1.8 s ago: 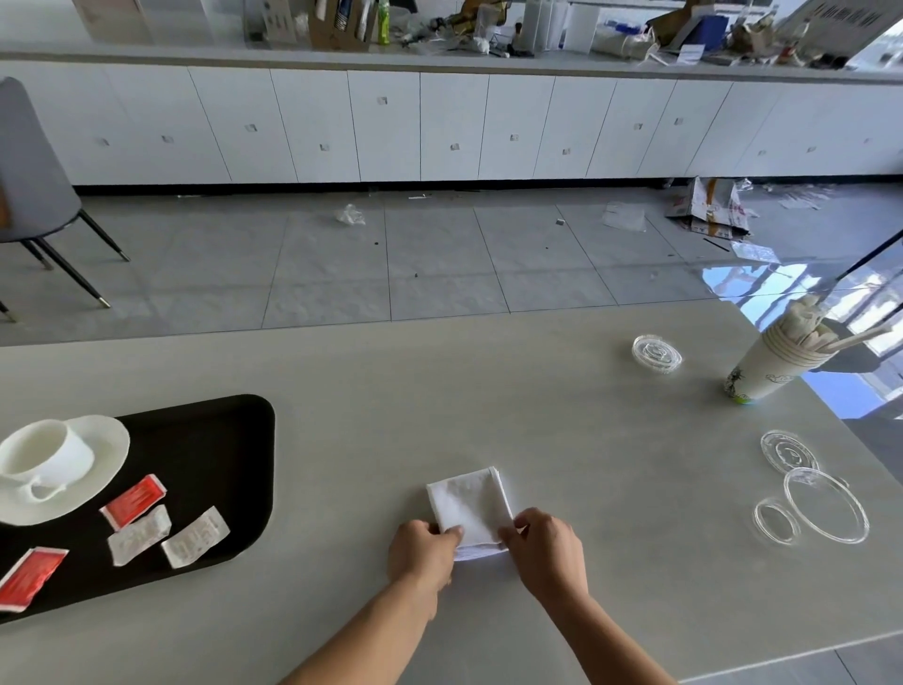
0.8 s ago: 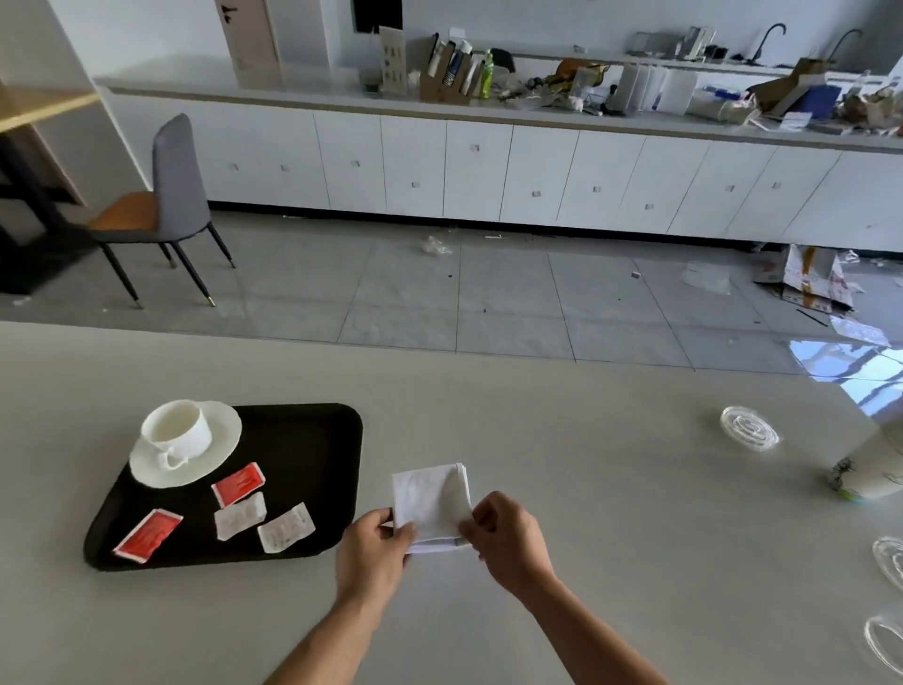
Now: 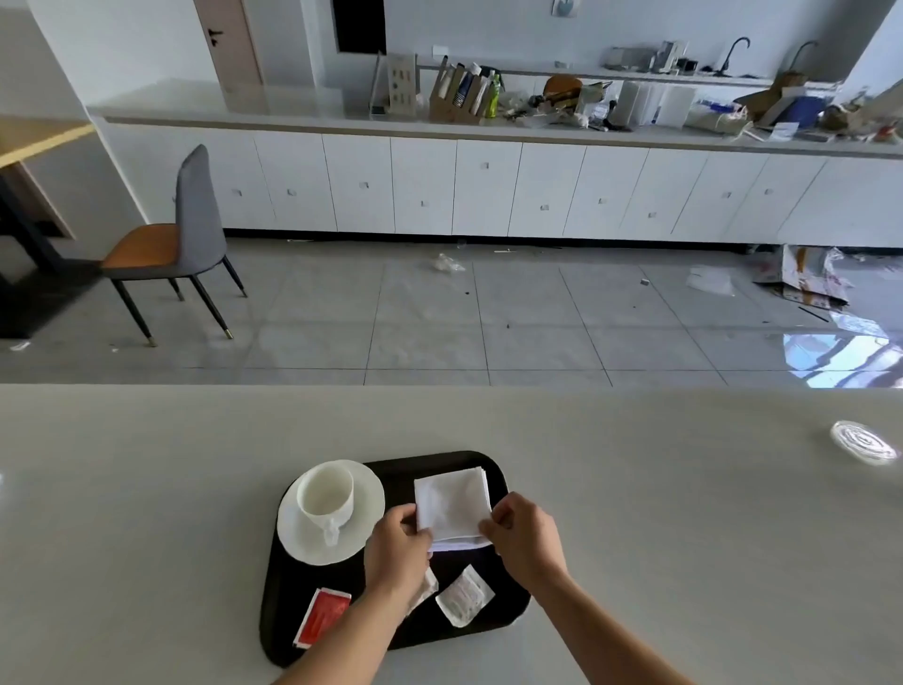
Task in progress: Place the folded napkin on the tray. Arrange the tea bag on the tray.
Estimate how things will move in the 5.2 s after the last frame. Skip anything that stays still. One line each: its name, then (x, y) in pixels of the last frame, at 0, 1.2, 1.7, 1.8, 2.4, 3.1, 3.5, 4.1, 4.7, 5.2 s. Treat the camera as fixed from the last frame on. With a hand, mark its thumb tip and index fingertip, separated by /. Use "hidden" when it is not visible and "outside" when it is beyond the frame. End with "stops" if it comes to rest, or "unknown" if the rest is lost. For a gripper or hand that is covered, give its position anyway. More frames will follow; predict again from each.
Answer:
red tea bag packet: (323, 619) (323, 619) (323, 619) (323, 619) (323, 619) (323, 619) (353, 606) (343, 605) stops
brown and white packet: (425, 588) (425, 588) (425, 588) (425, 588) (425, 588) (425, 588) (396, 600) (395, 615) (403, 609) hidden
left hand: (425, 534)/(427, 513) (439, 524)/(445, 512) (446, 578)/(435, 549) unknown
right hand: (486, 524)/(494, 525) (488, 517)/(495, 506) (471, 500)/(474, 472) unknown

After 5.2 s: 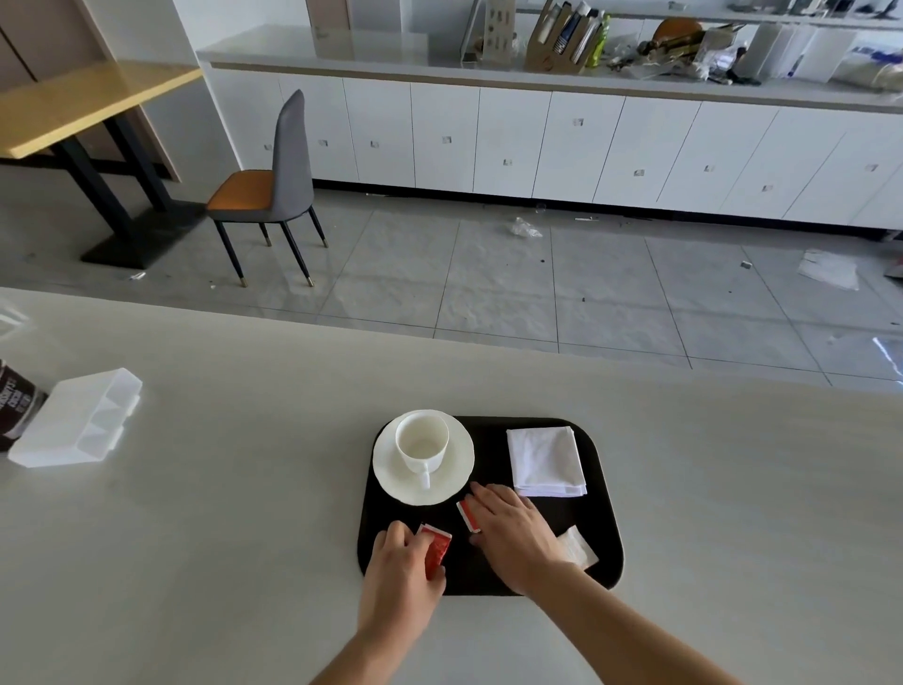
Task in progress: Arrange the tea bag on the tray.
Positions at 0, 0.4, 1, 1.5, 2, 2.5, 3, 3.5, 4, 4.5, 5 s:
red tea bag packet: (435, 545) (431, 543) (426, 538) (431, 547) (457, 528) hidden hidden hidden hidden hidden hidden
red tea bag packet: (468, 514) (459, 552) (491, 540) (449, 556) (465, 550) (500, 555) (502, 554) hidden hidden hidden hidden
brown and white packet: hidden hidden hidden hidden hidden hidden (534, 563) (557, 569) (560, 550) (553, 539) (557, 556)
brown and white packet: (576, 549) (576, 549) (576, 549) (576, 549) (576, 549) (576, 549) (577, 548) (579, 547) (595, 531) (617, 550) (602, 556)
left hand: (441, 578)/(437, 552) (436, 564)/(437, 542) (423, 547)/(417, 523) (421, 544)/(426, 525) (454, 537)/(447, 527) (490, 542)/(483, 525) (491, 543)/(479, 519) (554, 577)/(543, 558) (550, 571)/(544, 576) (538, 527)/(546, 515) (539, 520)/(549, 516)
right hand: (470, 535)/(462, 493) (457, 563)/(464, 555) (502, 518)/(496, 515) (468, 534)/(475, 533) (473, 545)/(478, 533) (511, 544)/(509, 531) (534, 523)/(533, 504) (582, 555)/(580, 546) (592, 540)/(601, 554) (617, 547)/(612, 542) (601, 547)/(590, 538)

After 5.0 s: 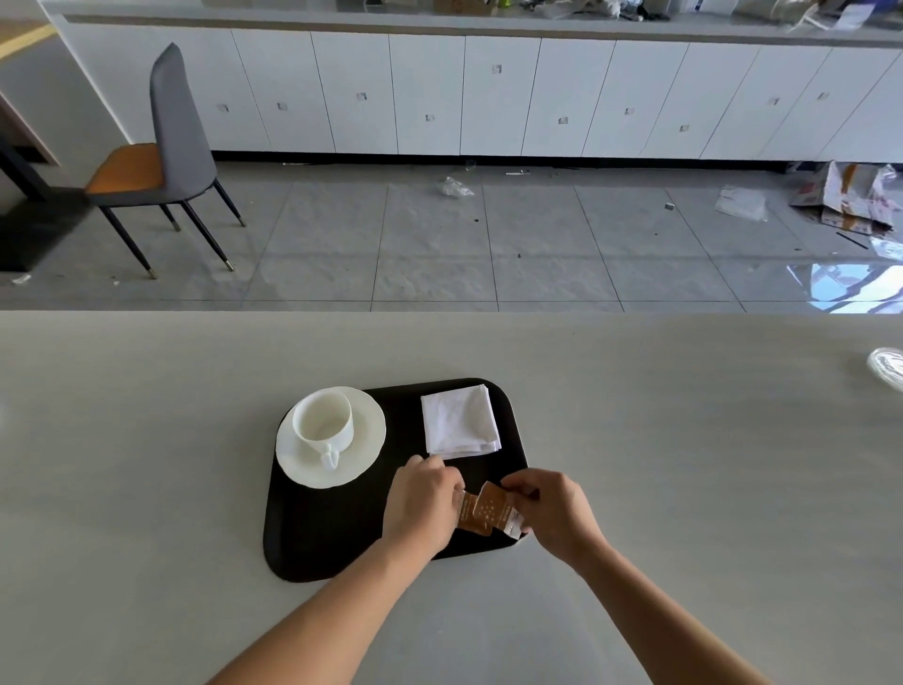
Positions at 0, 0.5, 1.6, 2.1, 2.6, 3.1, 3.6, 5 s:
brown and white packet: (473, 514) (462, 512) (458, 510) (450, 520) hidden hidden hidden hidden
brown and white packet: (499, 510) (479, 521) (469, 510) (461, 515) (455, 516) stops
left hand: (451, 482)/(461, 477) (429, 508)/(450, 482) (402, 526)/(404, 500) (404, 521)/(404, 493) (405, 523)/(403, 491) (404, 523)/(403, 495) (405, 523)/(403, 494) (390, 529)/(391, 504)
right hand: (513, 499)/(501, 491) (484, 501)/(463, 510) (483, 506)/(489, 501) (466, 503)/(483, 501) (467, 513)/(473, 497) (465, 515)/(472, 495) (466, 511)/(474, 505) (479, 510)/(472, 511)

